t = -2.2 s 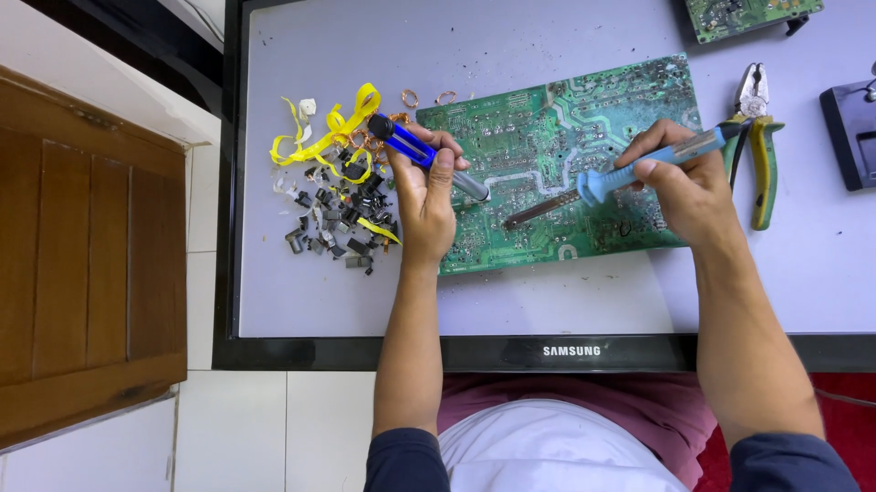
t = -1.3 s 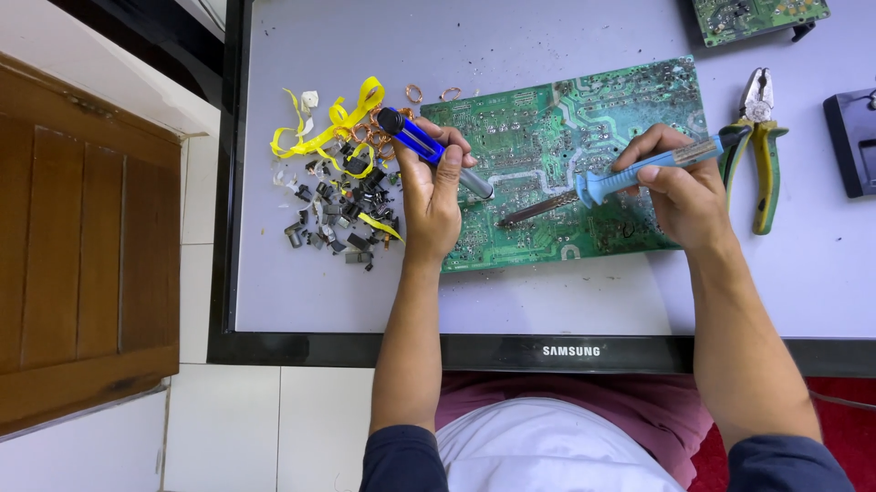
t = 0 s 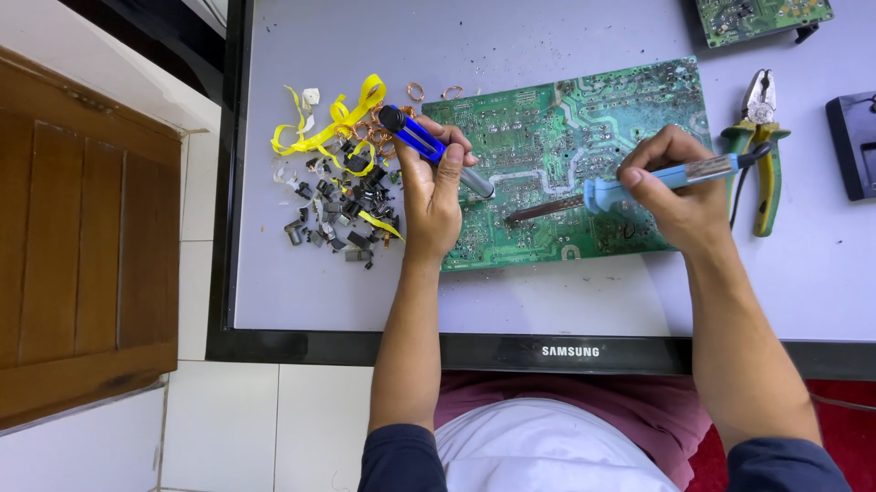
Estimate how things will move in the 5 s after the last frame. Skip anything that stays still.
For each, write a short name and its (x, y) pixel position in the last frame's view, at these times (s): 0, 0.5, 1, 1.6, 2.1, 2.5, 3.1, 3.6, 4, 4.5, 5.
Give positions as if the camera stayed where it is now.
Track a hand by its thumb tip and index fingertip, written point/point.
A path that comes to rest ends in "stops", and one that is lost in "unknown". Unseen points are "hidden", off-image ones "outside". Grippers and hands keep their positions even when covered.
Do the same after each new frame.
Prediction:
light blue soldering iron: (623, 190) (618, 210) (618, 213) (617, 222) (618, 224) (615, 223) (624, 199) (604, 227) (608, 242) (624, 243) (617, 249)
right hand: (620, 172)/(630, 176) (620, 202)/(618, 201) (618, 213)/(615, 206) (615, 225)/(613, 221) (616, 229)/(616, 228) (610, 222)/(618, 223) (625, 188)/(640, 198) (591, 232)/(607, 236) (599, 240)/(617, 248) (624, 258)/(626, 238) (616, 257)/(623, 249)

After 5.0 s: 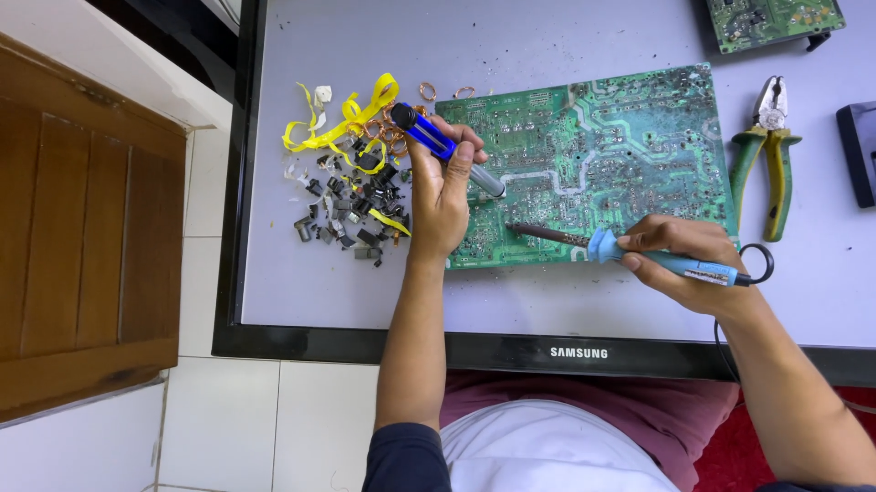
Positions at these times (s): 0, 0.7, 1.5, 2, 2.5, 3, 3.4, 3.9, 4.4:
light blue soldering iron: (627, 253) (618, 283) (639, 219) (638, 200) (620, 164) (624, 142) (579, 137) (544, 117) (547, 119)
left hand: (463, 145)/(456, 134) (461, 144)/(454, 133) (461, 144)/(452, 134) (459, 145)/(452, 133) (459, 143)/(451, 136) (457, 142)/(450, 133) (439, 138)/(431, 128) stops
right hand: (626, 260)/(633, 253) (617, 299)/(617, 289) (642, 213)/(655, 223) (641, 186)/(646, 194) (622, 177)/(613, 160) (636, 124)/(619, 138) (589, 121)/(575, 138) (538, 106)/(538, 117) (541, 105)/(538, 113)

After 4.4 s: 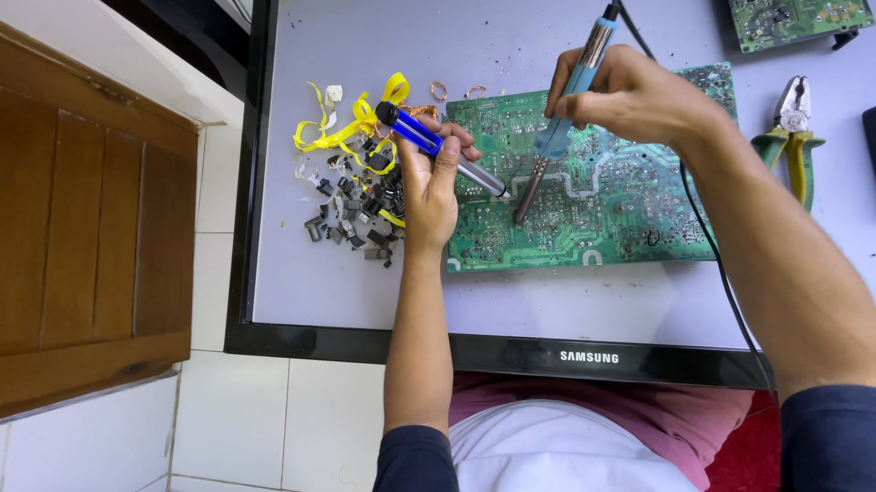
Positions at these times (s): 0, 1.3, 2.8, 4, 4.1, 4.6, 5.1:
light blue soldering iron: (561, 122) (616, 139) (639, 172) (645, 196) (645, 197) (645, 208) (628, 199)
right hand: (555, 108)/(552, 115) (624, 121)/(615, 133) (648, 155)/(640, 160) (654, 189)/(649, 185) (652, 195)/(648, 187) (646, 216)/(644, 201) (631, 194)/(626, 184)

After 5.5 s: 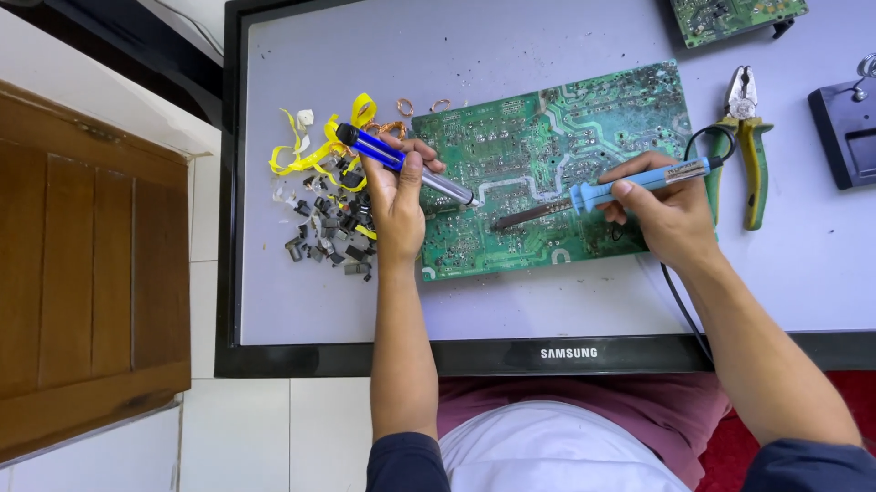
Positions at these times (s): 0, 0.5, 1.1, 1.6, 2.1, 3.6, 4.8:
light blue soldering iron: (605, 191) (583, 208) (606, 200) (600, 186) (606, 184) (604, 188) (607, 193)
right hand: (614, 181)/(605, 174) (589, 209)/(582, 195) (607, 197)/(600, 190) (608, 165)/(605, 183) (614, 159)/(610, 174) (612, 165)/(602, 172) (618, 171)/(605, 175)

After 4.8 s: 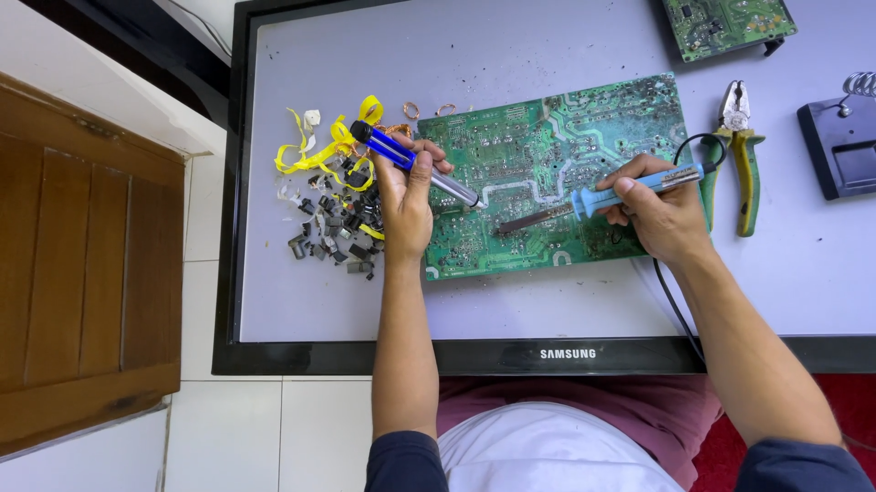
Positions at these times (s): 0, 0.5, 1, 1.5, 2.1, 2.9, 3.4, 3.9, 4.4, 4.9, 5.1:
light blue soldering iron: (606, 197) (609, 197) (609, 197) (603, 194) (605, 195) (600, 193) (608, 187) (608, 197) (674, 154) (675, 136) (667, 148)
left hand: (422, 153)/(413, 146) (423, 154)/(414, 146) (425, 155)/(416, 147) (428, 156)/(419, 148) (436, 157)/(425, 150) (434, 153)/(426, 147) (439, 155)/(428, 149) (435, 152)/(425, 145) (394, 148)/(389, 139) stops
right hand: (618, 175)/(605, 180) (619, 180)/(607, 185) (617, 181)/(606, 184) (610, 176)/(606, 193) (612, 180)/(604, 188) (608, 177)/(599, 183) (617, 168)/(606, 176) (620, 172)/(610, 182) (700, 138)/(691, 148) (700, 118)/(693, 132) (685, 126)/(682, 144)

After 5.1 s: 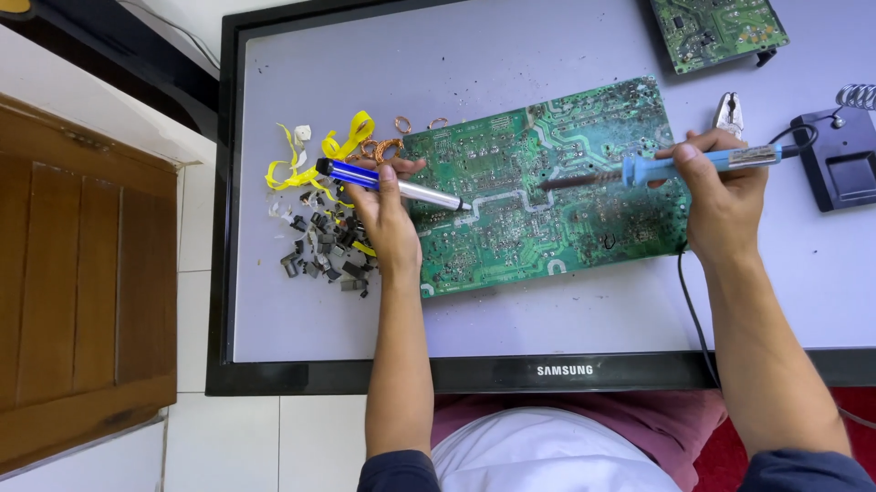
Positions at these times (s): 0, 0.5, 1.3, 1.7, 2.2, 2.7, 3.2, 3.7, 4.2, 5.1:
light blue soldering iron: (660, 168) (624, 198) (606, 215) (604, 217) (600, 220) (608, 224) (593, 251) (550, 244) (619, 207) (601, 216)
blue and silver desoldering pump: (393, 186) (425, 192) (431, 193) (431, 193) (430, 192) (434, 193) (433, 191) (415, 203) (440, 245) (436, 239)
left hand: (383, 171)/(377, 164) (443, 189)/(434, 180) (451, 190)/(440, 181) (450, 191)/(439, 181) (450, 190)/(439, 180) (454, 191)/(444, 180) (454, 188)/(442, 179) (435, 202)/(418, 188) (449, 246)/(436, 233) (393, 230)/(441, 250)
right hand: (677, 147)/(675, 164) (633, 169)/(630, 188) (620, 190)/(617, 204) (617, 194)/(614, 207) (614, 202)/(616, 212) (621, 204)/(624, 214) (575, 241)/(595, 256) (526, 229)/(556, 243) (625, 175)/(628, 198) (611, 186)/(607, 208)

